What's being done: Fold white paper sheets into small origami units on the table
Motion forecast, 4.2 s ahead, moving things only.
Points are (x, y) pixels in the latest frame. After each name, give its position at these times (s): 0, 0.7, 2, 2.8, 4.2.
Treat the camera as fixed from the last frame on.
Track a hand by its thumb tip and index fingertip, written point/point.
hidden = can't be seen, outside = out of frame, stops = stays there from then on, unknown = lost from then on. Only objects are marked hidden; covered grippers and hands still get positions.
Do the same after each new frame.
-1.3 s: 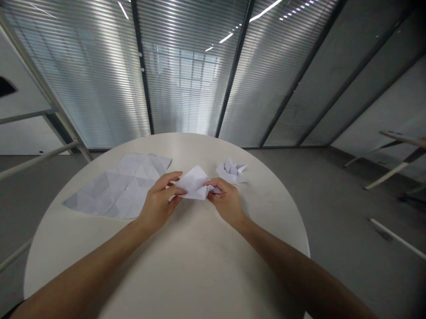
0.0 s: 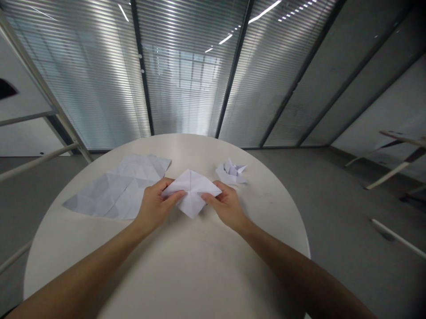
left hand: (184, 192)/(178, 192) (187, 195)/(183, 177) (182, 196)/(181, 175) (181, 192)/(179, 174) (183, 187)/(179, 187)
right hand: (202, 195)/(205, 195) (209, 185)/(207, 177) (212, 196)/(205, 175) (213, 195)/(208, 174) (204, 190)/(210, 187)

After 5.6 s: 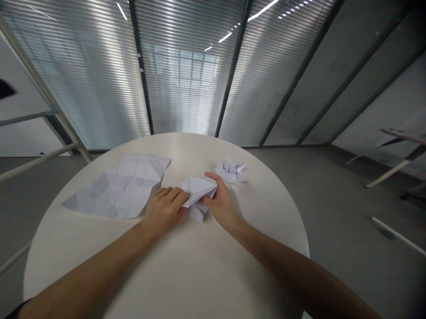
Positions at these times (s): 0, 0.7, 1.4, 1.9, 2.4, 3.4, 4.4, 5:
white creased origami paper: (198, 194) (197, 192) (190, 201) (188, 203) (186, 201) (188, 183) (192, 180) (192, 178)
left hand: (186, 202)/(187, 200) (188, 204)/(189, 199) (182, 185)/(187, 184) (184, 187)/(187, 189) (181, 182)/(181, 185) (173, 184)/(168, 170) (178, 192)/(178, 178) (181, 194)/(179, 176)
right hand: (198, 196)/(206, 175) (196, 196)/(195, 189) (194, 205)/(191, 202) (197, 208)/(190, 201) (200, 228)/(187, 207) (203, 193)/(202, 186) (211, 182)/(217, 177) (215, 179)/(218, 179)

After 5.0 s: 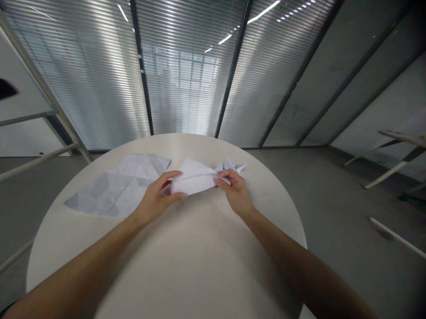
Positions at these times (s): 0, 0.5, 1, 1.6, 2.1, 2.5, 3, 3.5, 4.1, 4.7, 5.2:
white creased origami paper: (194, 178) (196, 177) (197, 181) (192, 194) (188, 189) (187, 188) (186, 189) (198, 191) (197, 192) (184, 187) (195, 179)
left hand: (183, 194)/(181, 175) (182, 194)/(182, 191) (178, 190)/(176, 193) (167, 177)/(161, 174) (164, 174)/(158, 172) (164, 174)/(157, 172) (163, 173)/(156, 172) (186, 199)/(181, 176) (174, 181)/(170, 180) (159, 171)/(155, 167) (176, 184)/(176, 176)
right hand: (216, 179)/(219, 179) (219, 178)/(221, 177) (219, 176)/(221, 178) (220, 176)/(219, 170) (210, 193)/(208, 177) (211, 193)/(206, 180) (215, 188)/(209, 186) (224, 174)/(223, 183) (226, 172)/(225, 179) (212, 193)/(218, 161) (221, 177)/(222, 174)

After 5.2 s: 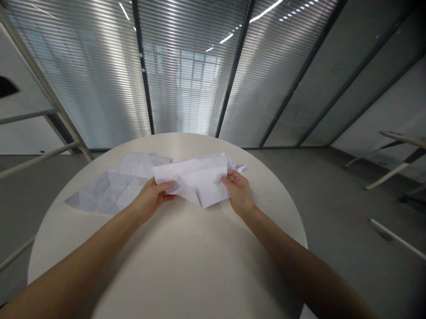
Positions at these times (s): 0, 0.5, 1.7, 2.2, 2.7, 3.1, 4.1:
white creased origami paper: (196, 179) (192, 181) (198, 188) (216, 157) (190, 167) (188, 165) (169, 156)
left hand: (176, 183)/(177, 175) (173, 177)/(176, 175) (161, 170)/(148, 184) (154, 173)/(155, 157) (174, 176)/(169, 168) (178, 179)/(176, 171) (135, 164)/(128, 161)
right hand: (222, 177)/(223, 174) (222, 175)/(225, 170) (234, 175)/(236, 174) (235, 169)/(233, 166) (219, 176)/(219, 176) (217, 179)/(217, 176) (230, 173)/(237, 165)

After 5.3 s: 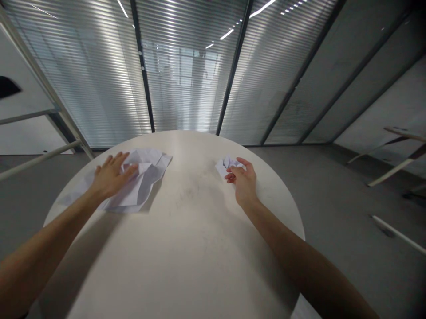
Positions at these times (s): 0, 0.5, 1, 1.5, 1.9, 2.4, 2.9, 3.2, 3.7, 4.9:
white creased origami paper: (130, 179) (130, 169) (131, 166) (131, 167) (132, 173) (132, 172) (129, 171) stops
small white origami boat: (224, 170) (224, 170) (224, 169) (219, 169) (214, 170) (209, 172) (193, 175) (189, 180) (189, 180) (195, 175)
left hand: (135, 167)/(128, 155) (154, 182)/(153, 168) (155, 168)/(153, 160) (153, 165)/(153, 157) (158, 171)/(150, 158) (154, 168)/(154, 160) (176, 159)/(169, 144) (181, 168)/(171, 157) (181, 177)/(181, 176) (179, 176)/(183, 173)
right hand: (232, 167)/(237, 160) (238, 164)/(242, 159) (224, 176)/(227, 171) (223, 176)/(225, 176) (220, 177)/(221, 177) (217, 177)/(218, 177) (208, 180)/(207, 182) (206, 185)/(205, 186) (208, 184)/(207, 186) (214, 175)/(210, 176)

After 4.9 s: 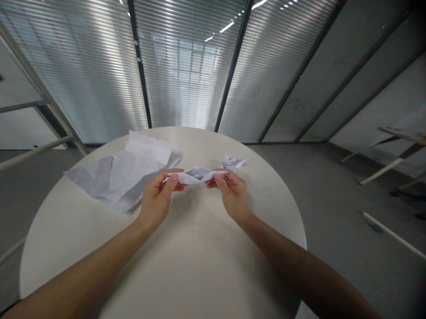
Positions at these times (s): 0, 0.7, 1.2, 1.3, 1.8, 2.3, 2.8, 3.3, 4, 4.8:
small white origami boat: (197, 176) (198, 182) (192, 183) (196, 191) (192, 192) (195, 193) (198, 191) (193, 195) (194, 187) (198, 181)
left hand: (179, 176)/(183, 172) (188, 186)/(192, 178) (187, 184)/(178, 166) (189, 186)/(183, 171) (199, 197)/(196, 181) (195, 192)/(190, 186) (194, 190)/(194, 192) (192, 185)/(191, 196) (192, 187)/(186, 186) (186, 184)/(186, 182)
right hand: (217, 176)/(212, 176) (210, 183)/(204, 180) (208, 183)/(208, 180) (206, 183)/(205, 181) (203, 185)/(200, 185) (207, 184)/(200, 186) (202, 196)/(195, 185) (195, 205)/(193, 193) (200, 194)/(198, 184) (210, 179)/(204, 178)

